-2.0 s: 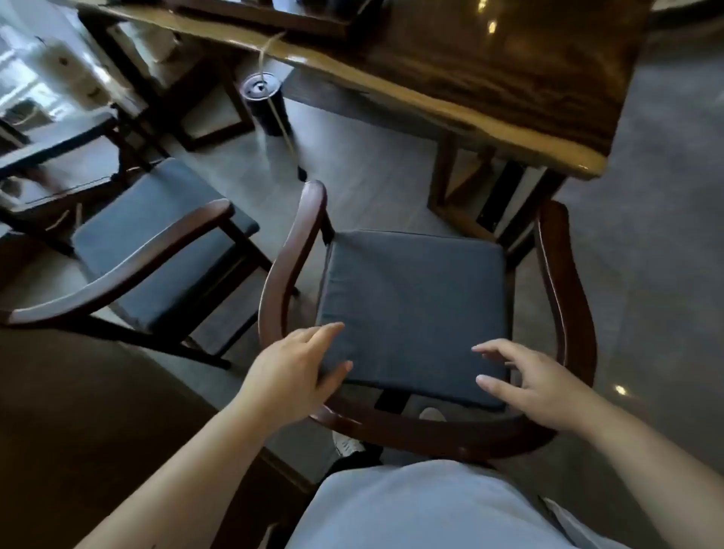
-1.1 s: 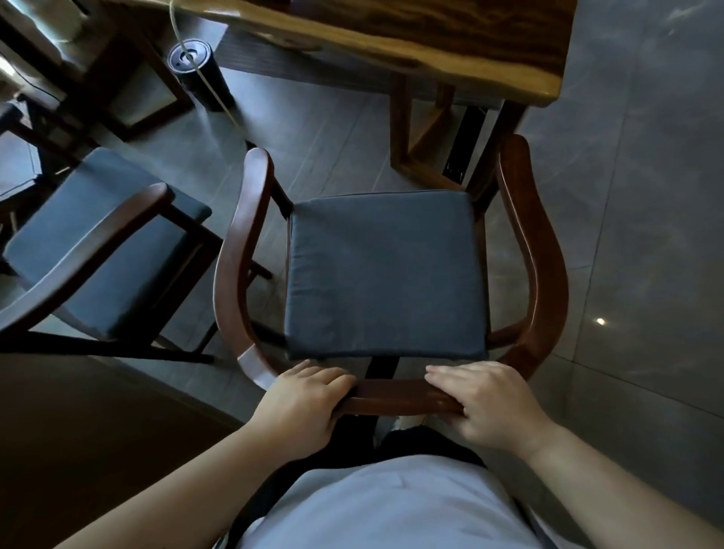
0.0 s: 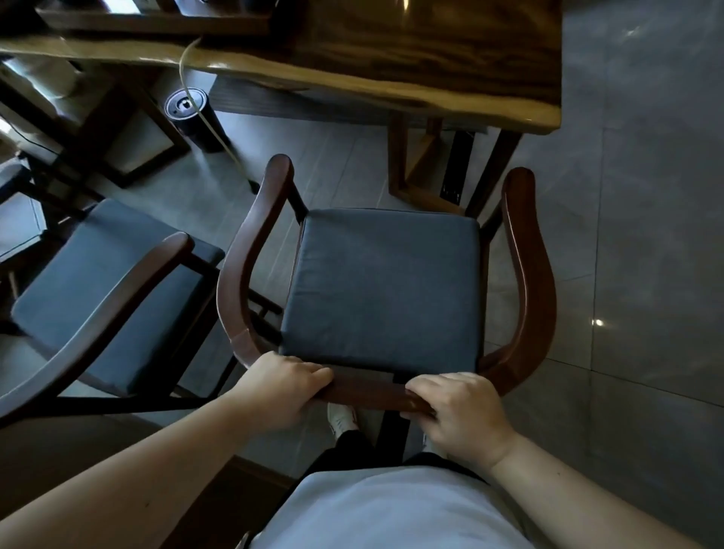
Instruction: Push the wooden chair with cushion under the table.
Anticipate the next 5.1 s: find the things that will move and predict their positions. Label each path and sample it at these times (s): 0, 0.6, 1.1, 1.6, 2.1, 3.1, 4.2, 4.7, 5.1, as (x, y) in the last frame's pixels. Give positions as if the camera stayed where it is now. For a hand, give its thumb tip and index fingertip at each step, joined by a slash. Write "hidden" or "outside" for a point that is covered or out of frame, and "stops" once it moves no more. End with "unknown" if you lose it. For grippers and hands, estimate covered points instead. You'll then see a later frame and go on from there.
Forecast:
wooden armchair with blue cushion: (385, 292) (365, 280) (365, 283) (376, 274) (381, 263) (354, 243) (381, 246) (383, 241) (379, 238)
left hand: (310, 393)/(328, 379) (265, 368)/(287, 361) (300, 381)/(316, 369) (327, 374)/(337, 363) (362, 369)/(362, 357) (266, 303)/(275, 296) (343, 325)/(343, 317) (357, 314)/(356, 310) (286, 296)/(273, 269)
right hand: (405, 411)/(412, 396) (363, 399)/(359, 377) (473, 391)/(471, 374) (505, 361)/(497, 352) (520, 341)/(510, 335) (334, 337)/(334, 322) (499, 323)/(481, 312) (510, 303)/(493, 299) (424, 326)/(394, 294)

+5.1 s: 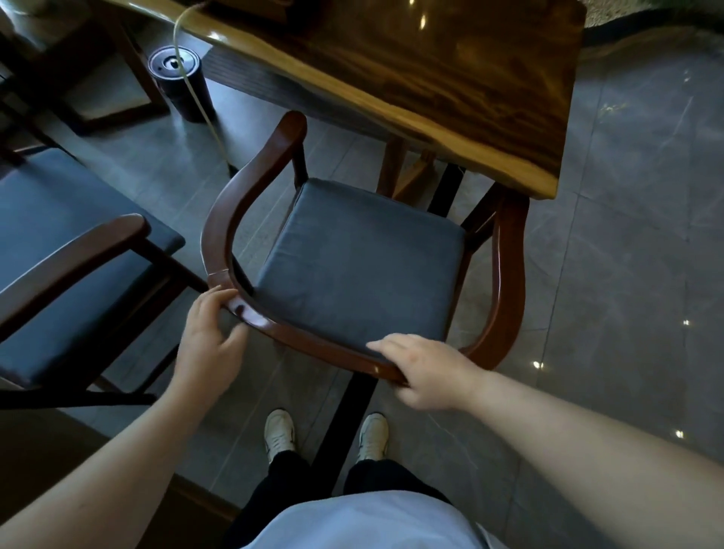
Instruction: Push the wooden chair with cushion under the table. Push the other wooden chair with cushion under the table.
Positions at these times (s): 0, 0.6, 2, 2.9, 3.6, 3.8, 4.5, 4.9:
wooden armchair with blue cushion: (362, 272) (353, 264) (253, 209) stops
wooden armchair with blue cushion: (62, 266) (62, 266) (62, 266) (42, 256) (70, 256) (73, 255) (118, 237) (122, 232)
left hand: (248, 326)/(240, 291) (274, 310)/(262, 295) outside outside outside outside outside outside
right hand: (394, 385)/(368, 343) (351, 367)/(347, 347) (131, 314)/(104, 266) outside outside outside (112, 268)/(115, 264) (113, 265)/(111, 260)

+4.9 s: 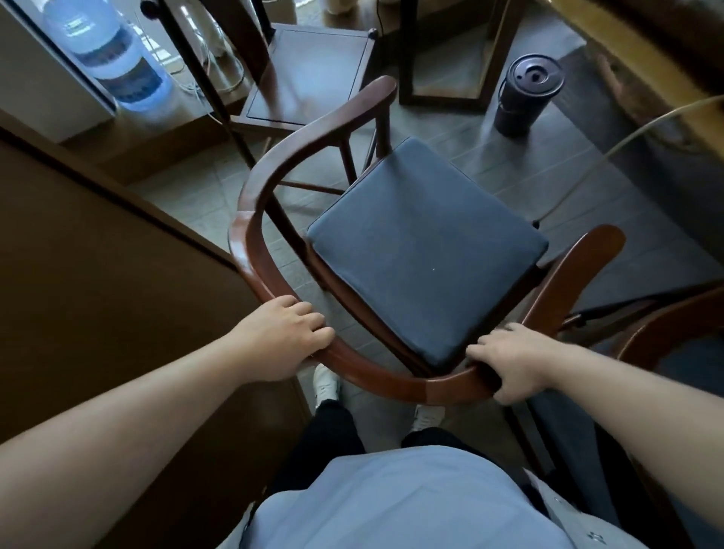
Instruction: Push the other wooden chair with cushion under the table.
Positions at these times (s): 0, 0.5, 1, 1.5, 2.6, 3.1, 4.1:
wooden armchair with blue cushion: (424, 255) (376, 227) (399, 200) (458, 185) (505, 157) (477, 114) (503, 103)
left hand: (323, 360)/(329, 336) (280, 299)/(290, 299) (282, 243)/(295, 244) (353, 257)/(361, 252) (371, 217)/(390, 204) (372, 192)/(368, 179) (394, 178)/(395, 163)
right hand: (496, 399)/(476, 365) (395, 402)/(400, 378) (380, 351)/(388, 336) (456, 351)/(465, 334) (454, 311)/(465, 279) (425, 281)/(432, 263) (457, 257)/(464, 244)

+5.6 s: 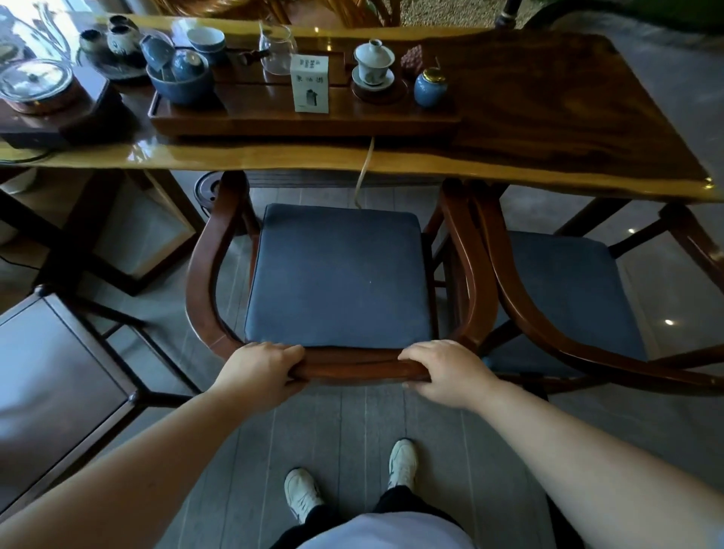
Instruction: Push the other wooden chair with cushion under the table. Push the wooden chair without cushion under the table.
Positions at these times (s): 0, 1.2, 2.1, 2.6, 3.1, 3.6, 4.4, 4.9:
wooden armchair with blue cushion: (339, 278) (362, 265) stops
wooden chair without cushion: (51, 391) (51, 391) outside outside (0, 392) (35, 362) outside outside
left hand: (299, 387)/(291, 368) outside outside outside outside outside outside outside
right hand: (400, 382)/(397, 353) (60, 374)/(20, 335) outside outside outside (5, 501)/(73, 453) outside outside

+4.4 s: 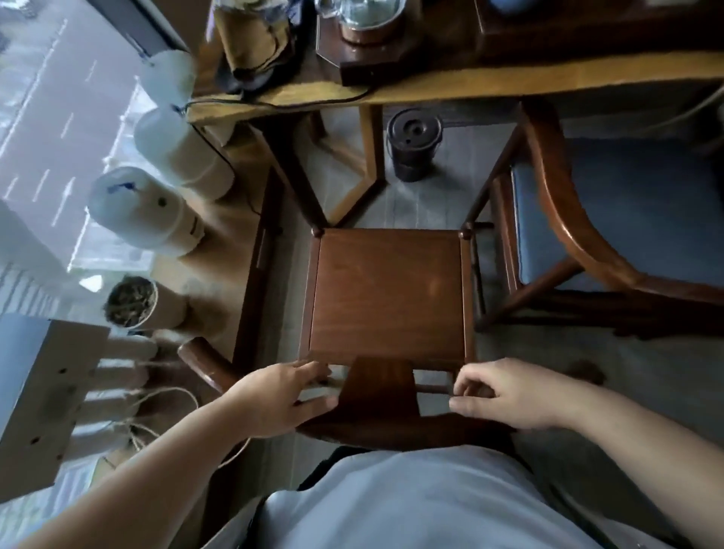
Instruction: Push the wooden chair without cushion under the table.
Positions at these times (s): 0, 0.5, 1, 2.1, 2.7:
wooden chair without cushion: (390, 297) (361, 308) (355, 290) (391, 231) (397, 218)
left hand: (336, 401)/(331, 368) (292, 408)/(305, 397) (255, 365)/(267, 356) (331, 308)/(330, 293) (357, 287)/(353, 256)
right hand: (444, 405)/(452, 399) (440, 440)/(447, 420) (394, 412)/(406, 398) (465, 313)/(475, 303) (443, 302)/(460, 256)

